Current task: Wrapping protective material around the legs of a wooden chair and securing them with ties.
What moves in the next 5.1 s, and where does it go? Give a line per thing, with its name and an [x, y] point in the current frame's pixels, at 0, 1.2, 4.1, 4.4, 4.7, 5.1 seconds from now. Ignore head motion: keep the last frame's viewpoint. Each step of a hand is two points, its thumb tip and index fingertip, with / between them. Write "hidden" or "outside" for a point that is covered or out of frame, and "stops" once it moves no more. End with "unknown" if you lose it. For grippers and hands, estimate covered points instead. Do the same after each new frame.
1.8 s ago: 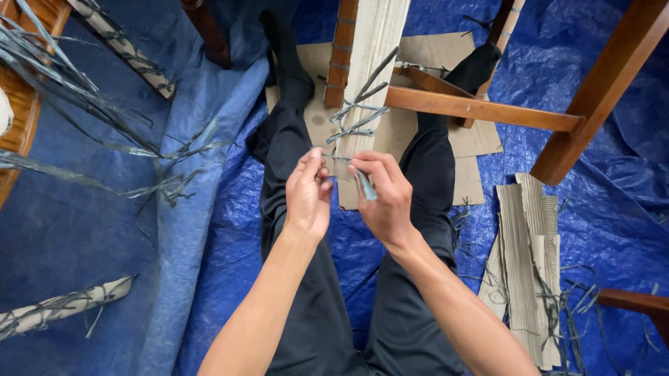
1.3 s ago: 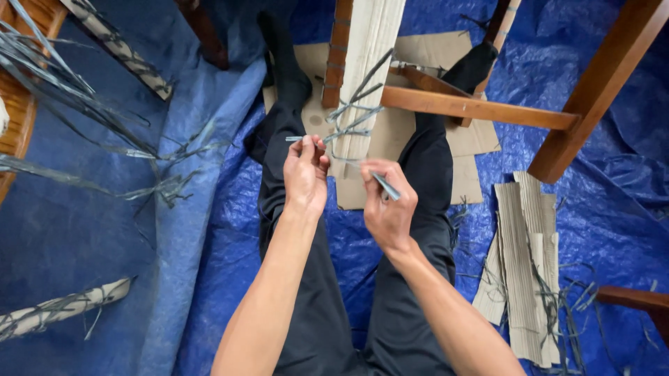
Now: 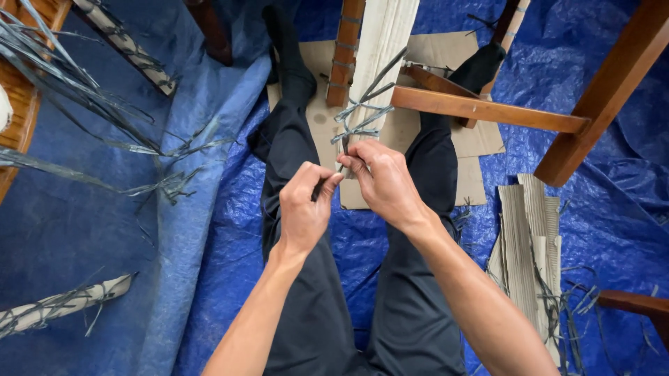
grey plastic tie: [343, 167] [346, 163] [358, 172] stops
grey plastic tie: hidden hidden [495, 334] [507, 308] [490, 263] [433, 264]
left hand: [338, 172]/[330, 174] [341, 162]/[338, 161] unknown
right hand: [346, 157]/[348, 155] [347, 161]/[349, 153] [488, 339]/[494, 346] [507, 314]/[504, 314] [491, 295]/[486, 296] [444, 295]/[437, 296]

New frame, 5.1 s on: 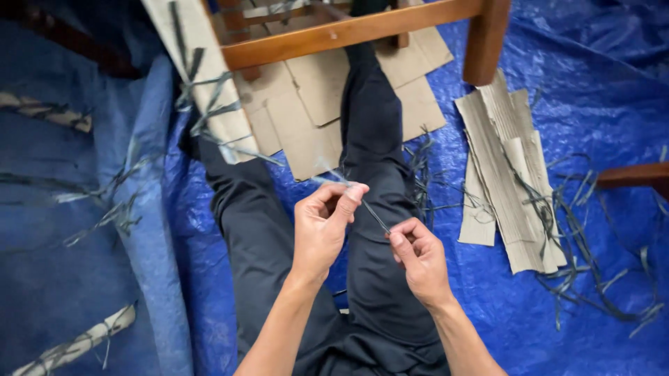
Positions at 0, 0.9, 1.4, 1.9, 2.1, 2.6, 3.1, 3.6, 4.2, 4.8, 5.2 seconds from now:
grey plastic tie: [368, 209] [299, 215] [358, 221] [323, 219] [324, 215] [313, 219] [301, 218] [300, 224] [315, 212] [319, 217] [313, 223]
left hand: [358, 191]/[366, 191] [219, 182]/[248, 183] [298, 217]/[323, 223] [291, 221]/[317, 202] [280, 224]/[304, 197] [298, 220]/[318, 212] [260, 214]/[276, 202] [217, 202]/[235, 197] [268, 228]/[288, 220] [271, 224]/[264, 209] [276, 217]/[286, 204]
right hand: [395, 235]/[390, 238] [372, 238]/[373, 242] [391, 237]/[387, 243] [377, 249]/[375, 254] [376, 246]/[373, 253] [330, 234]/[329, 228] [331, 217]/[324, 234] [339, 223]/[335, 238] [341, 217]/[336, 233] [341, 219]/[335, 236] [337, 226]/[332, 242]

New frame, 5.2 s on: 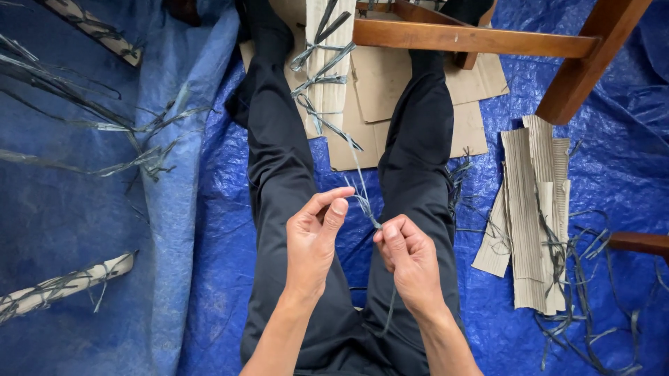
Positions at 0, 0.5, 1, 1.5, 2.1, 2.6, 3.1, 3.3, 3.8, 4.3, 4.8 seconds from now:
grey plastic tie: [371, 217] [364, 224] [355, 221] [350, 222] [336, 227] [328, 233] outside outside outside outside outside
left hand: [344, 203]/[351, 193] [344, 212]/[350, 198] [330, 200]/[336, 201] [293, 186]/[298, 189] [336, 232]/[360, 229] [259, 175]/[275, 205] [217, 33]/[225, 30] outside outside outside outside
right hand: [390, 226]/[379, 240] [382, 232]/[373, 246] [378, 234]/[370, 247] [383, 237]/[375, 249] [373, 238]/[369, 244] [379, 255]/[378, 263] outside/[585, 9] outside outside outside outside

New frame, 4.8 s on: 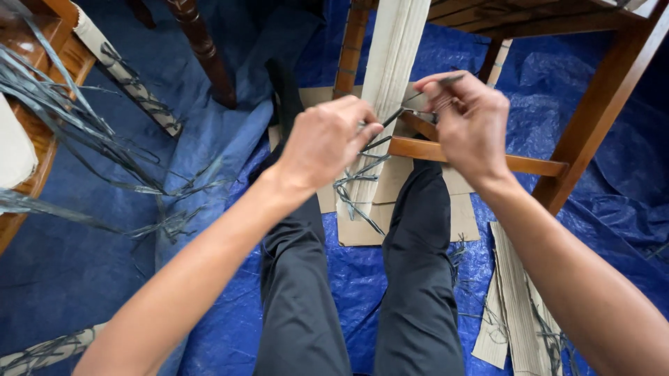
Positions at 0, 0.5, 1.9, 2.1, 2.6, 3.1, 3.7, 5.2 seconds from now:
grey plastic tie: [406, 102] [382, 95] [364, 115] [364, 122] [373, 113] [360, 110] [352, 99] [361, 113]
left hand: [381, 128]/[368, 125] [379, 140]/[375, 129] [361, 96]/[356, 113] [364, 94]/[360, 129] [337, 91]/[348, 100] [332, 109]/[340, 114] [353, 88]/[347, 86] [360, 112]/[356, 107]
right hand: [426, 87]/[416, 86] [379, 102]/[377, 100] [381, 118]/[372, 107] [376, 122]/[369, 113] [401, 127]/[402, 123] [380, 81]/[386, 83] [357, 111]/[360, 102] [365, 110]/[368, 103]

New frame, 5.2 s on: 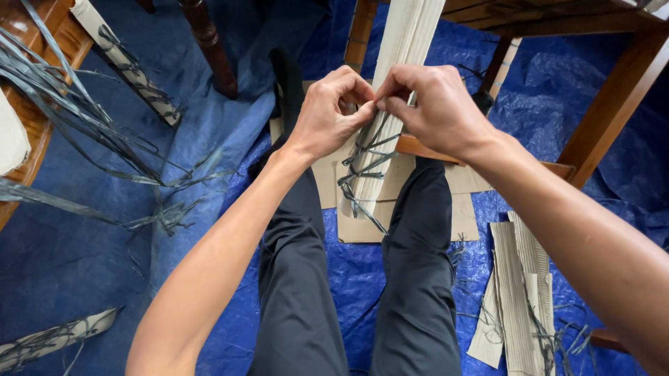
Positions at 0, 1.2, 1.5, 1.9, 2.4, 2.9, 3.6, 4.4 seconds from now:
tangle of loose grey ties: [567, 343] [567, 343] [567, 343] [567, 343] [567, 343] [567, 343] outside outside
left hand: [375, 106]/[370, 101] [378, 88]/[377, 104] [367, 88]/[371, 94] [354, 85]/[358, 92] [321, 229]/[315, 214] [313, 226]/[314, 218] [308, 222]/[308, 216] [306, 219]/[307, 215]
right hand: [381, 104]/[384, 97] [387, 100]/[394, 98] [387, 107]/[391, 102] [404, 121]/[409, 118] [421, 281]/[431, 264] [463, 294]/[477, 287] outside [512, 349]/[516, 350]

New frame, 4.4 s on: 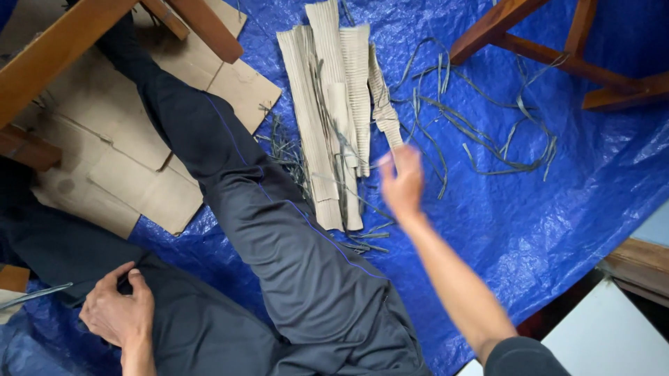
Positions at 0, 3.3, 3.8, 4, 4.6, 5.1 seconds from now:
tangle of loose grey ties: [481, 125] [426, 137] [412, 162] [422, 173] [374, 152] [382, 146]
narrow crumpled cardboard strip: [384, 110] [385, 120] [358, 111] [359, 158] [351, 115] hidden
right hand: [384, 160]/[387, 158] [432, 87]/[455, 76] [358, 147]/[361, 127] [381, 157]/[383, 138] [343, 170]/[347, 155] [364, 106]/[381, 103]

